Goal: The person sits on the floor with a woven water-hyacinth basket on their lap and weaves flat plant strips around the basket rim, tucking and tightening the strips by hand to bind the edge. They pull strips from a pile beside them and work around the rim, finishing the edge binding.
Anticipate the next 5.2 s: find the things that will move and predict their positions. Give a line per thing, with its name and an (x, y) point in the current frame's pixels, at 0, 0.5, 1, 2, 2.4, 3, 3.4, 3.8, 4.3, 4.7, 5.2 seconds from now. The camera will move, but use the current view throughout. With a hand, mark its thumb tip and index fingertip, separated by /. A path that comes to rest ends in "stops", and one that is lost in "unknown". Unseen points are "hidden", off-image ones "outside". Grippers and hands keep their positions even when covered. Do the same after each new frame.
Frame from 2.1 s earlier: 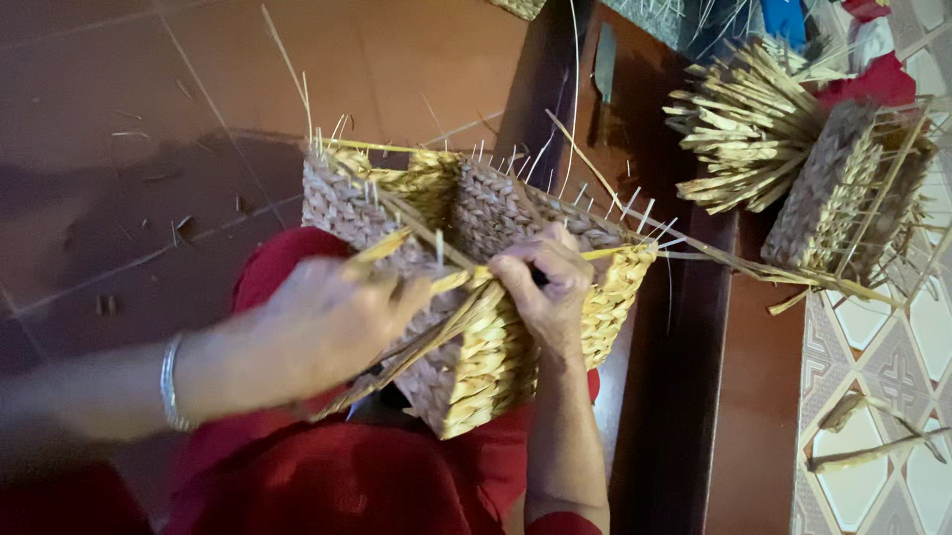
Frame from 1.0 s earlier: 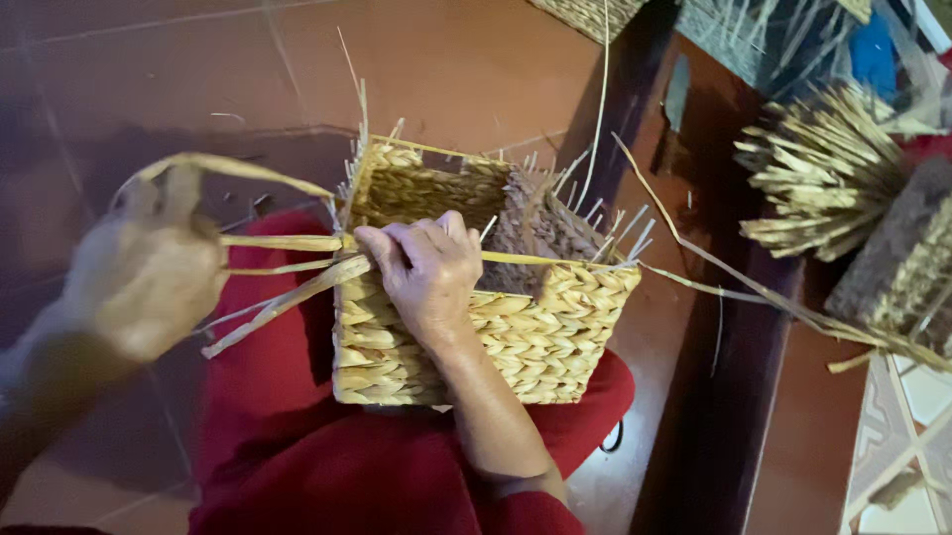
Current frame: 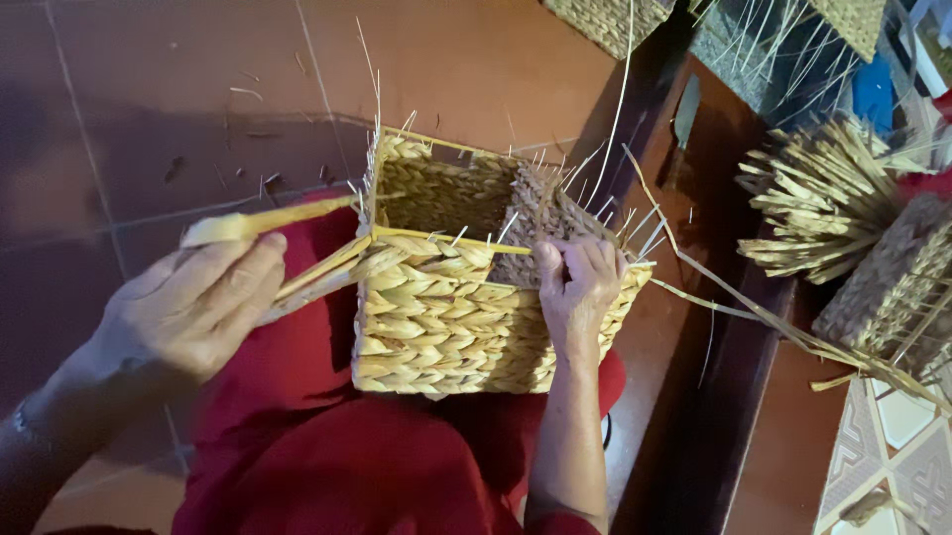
woven water-hyacinth basket: (491, 275) (481, 271) (467, 267) (465, 269) (463, 268) (487, 266) (440, 271) (401, 247) (378, 247) (360, 244) (366, 247)
left hand: (261, 300)/(276, 268) (185, 283)/(153, 279) (366, 300)/(356, 229) (342, 254)/(344, 227) (343, 222)/(354, 211) (277, 145)/(290, 135) (331, 135)/(312, 145) (291, 203)/(257, 148) (424, 326)/(446, 312) (478, 298)/(489, 268) (520, 302)/(520, 297)
right hand: (538, 241)/(548, 248) (543, 244)/(551, 246) (392, 225)/(384, 197) (389, 240)/(388, 222) (387, 239)/(394, 218) (534, 215)/(568, 216) (627, 252)/(671, 258) (572, 284)/(576, 268) (535, 299)/(544, 275) (524, 285)/(532, 277) (517, 285)/(524, 275)

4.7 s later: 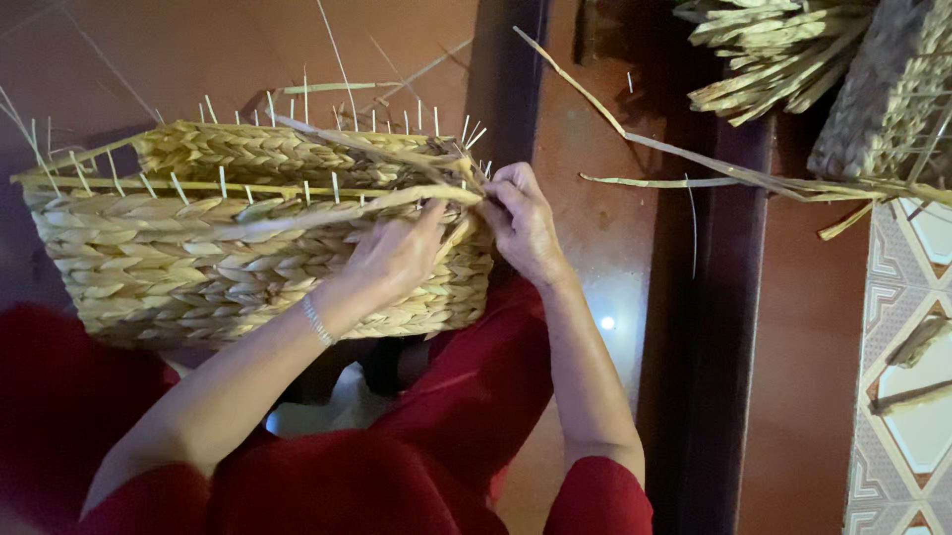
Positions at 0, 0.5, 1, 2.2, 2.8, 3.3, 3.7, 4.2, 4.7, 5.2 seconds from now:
woven water-hyacinth basket: (268, 235) (265, 238) (264, 240) (261, 242) (318, 257) (326, 250) (323, 246) (323, 235) (322, 228) (274, 233)
long flat water-hyacinth strip: hidden hidden hidden hidden hidden hidden hidden (765, 98) (704, 119) (249, 199)
short thin water-hyacinth strip: (665, 183) (665, 183) (665, 183) (665, 183) (665, 183) (660, 202) (669, 218) (669, 200) stops
left hand: (431, 242)/(434, 201) (468, 230)/(466, 224) (420, 230)/(429, 183) (333, 253)/(302, 253) (396, 252)/(399, 230) (378, 281)/(380, 255) (370, 282)/(373, 255) (371, 286)/(375, 256) (383, 269)/(383, 241) (355, 361)/(402, 323)
right hand: (480, 205)/(483, 193) (470, 209)/(472, 195) (469, 218)/(468, 204) (461, 202)/(467, 195) (498, 201)/(501, 183) (615, 201)/(624, 176) (638, 178)/(647, 176) (721, 96)/(733, 92) (612, 192)/(604, 170) (427, 400)/(417, 395)

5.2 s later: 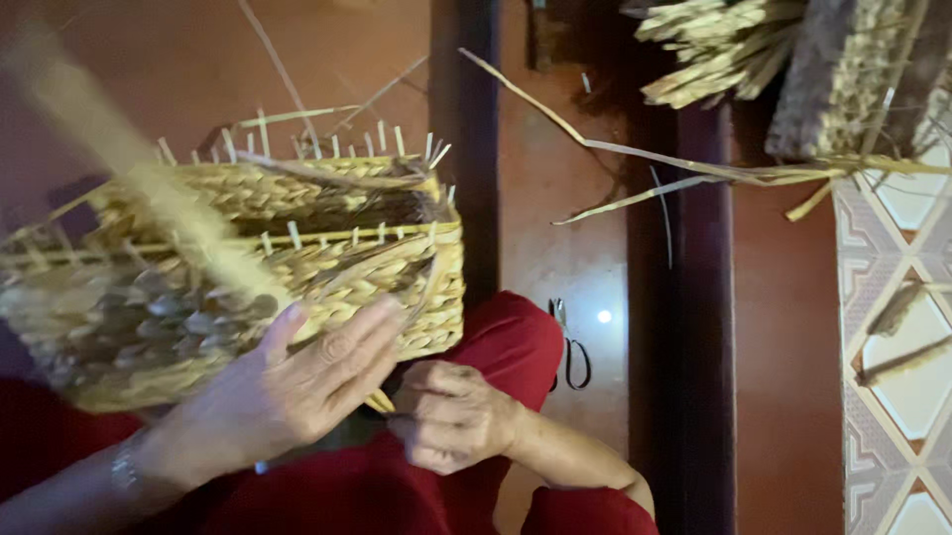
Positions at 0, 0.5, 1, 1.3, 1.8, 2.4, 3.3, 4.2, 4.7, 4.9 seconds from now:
long flat water-hyacinth strip: (208, 245) (174, 336) (201, 329) (199, 312) (206, 341) (183, 353) (333, 406) (336, 395) (321, 399) (318, 321)
left hand: (332, 393)/(375, 351) (304, 289)/(298, 265) (416, 254)/(419, 243) (418, 255)/(429, 242) (408, 299)/(437, 263) (369, 235)/(378, 222) (407, 259)/(418, 234) (306, 275)/(297, 276) (393, 343)/(378, 298) (345, 324)/(349, 293)
right hand: (406, 425)/(395, 421) (443, 227)/(442, 205) (452, 251)/(454, 248) (453, 256)/(453, 253) (440, 226)/(446, 193) (437, 249)/(428, 228) (420, 231)/(414, 219) (412, 224)/(419, 218) (426, 230)/(425, 207) (426, 231)/(426, 214)

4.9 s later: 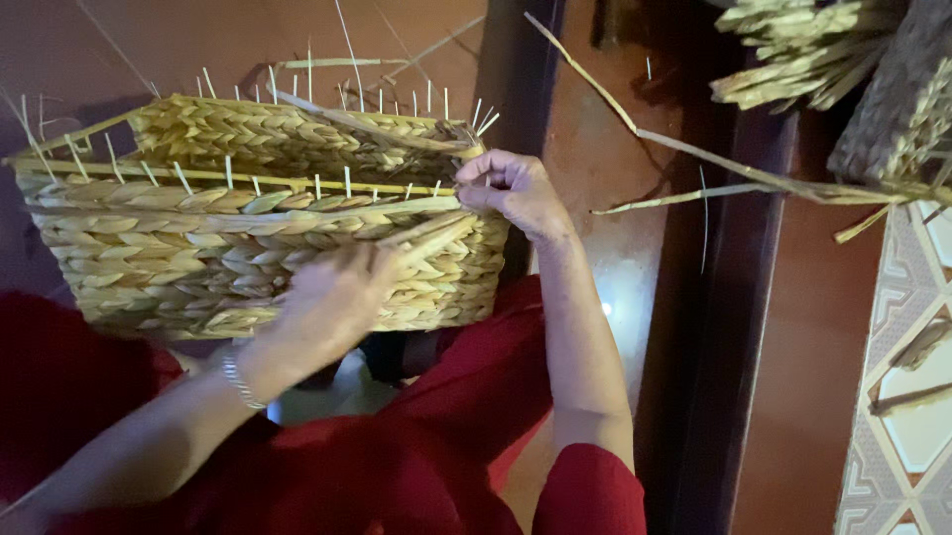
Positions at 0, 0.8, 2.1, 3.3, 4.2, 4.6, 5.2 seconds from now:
long flat water-hyacinth strip: (350, 275) (202, 161) (219, 159) (249, 270) (247, 236) (229, 249) (243, 242)
left hand: (378, 281)/(385, 251) (354, 175)/(357, 155) (435, 242)/(441, 229) (356, 240)/(351, 225) (377, 258)/(379, 235) (367, 246)/(368, 226) (400, 235)/(409, 202)
right hand: (465, 198)/(468, 180) (466, 217)/(455, 192) (451, 200)/(452, 185) (453, 193)/(456, 187) (445, 186)/(454, 158) (436, 197)/(417, 181) (437, 199)/(441, 184)

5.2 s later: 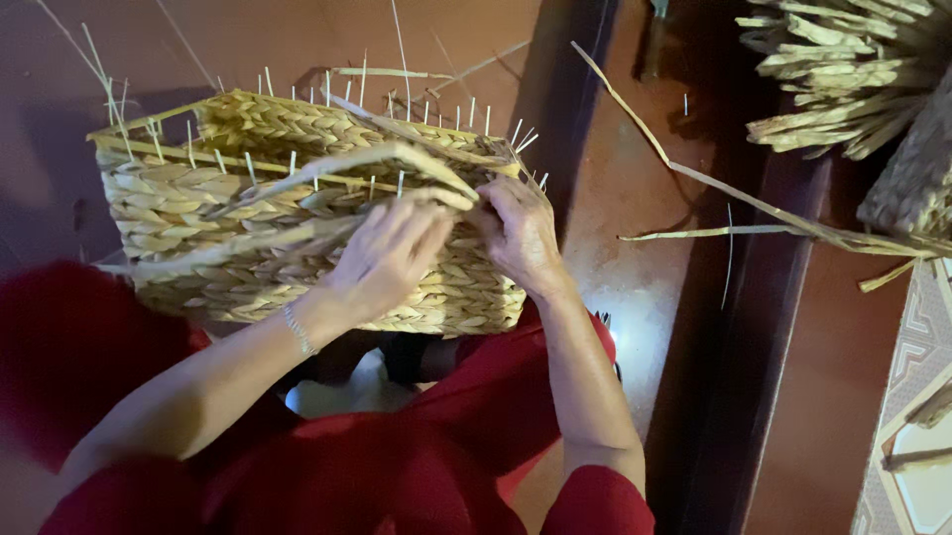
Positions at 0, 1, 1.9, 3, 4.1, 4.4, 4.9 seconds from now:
long flat water-hyacinth strip: (290, 236) (291, 281) (254, 270) (244, 289) (271, 216) (268, 245) (269, 244)
left hand: (437, 244)/(449, 214) (432, 227)/(453, 184) (359, 230)/(353, 240) (378, 268)/(388, 234) (384, 236)/(378, 232) (409, 210)/(398, 184) (407, 232)/(405, 234)
right hand: (473, 214)/(480, 199) (469, 229)/(467, 212) (464, 203)/(469, 200) (458, 192)/(444, 186) (468, 209)/(463, 181) (457, 223)/(456, 178) (459, 211)/(460, 184)

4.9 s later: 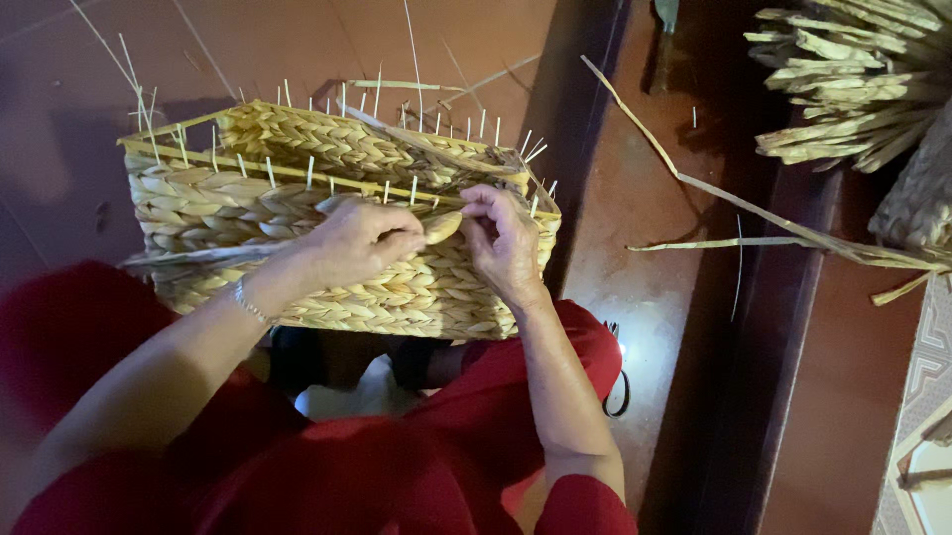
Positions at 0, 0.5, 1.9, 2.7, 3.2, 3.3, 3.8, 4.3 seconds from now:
long flat water-hyacinth strip: (283, 250) (275, 270) (292, 180) (248, 206) (265, 227) (258, 243) (265, 229) (257, 233)
left hand: (416, 240)/(414, 242) (448, 260)/(459, 220) (427, 220)/(439, 195) (394, 211)/(392, 189) (384, 212)/(374, 209) (382, 223)/(374, 201) (376, 250)/(386, 231) (363, 228)/(360, 215)
right hand: (467, 220)/(469, 193) (469, 225)/(466, 196) (469, 209)/(470, 192) (444, 214)/(446, 204) (446, 201)/(455, 200) (449, 197)/(458, 186) (455, 197)/(454, 183) (457, 201)/(446, 191)

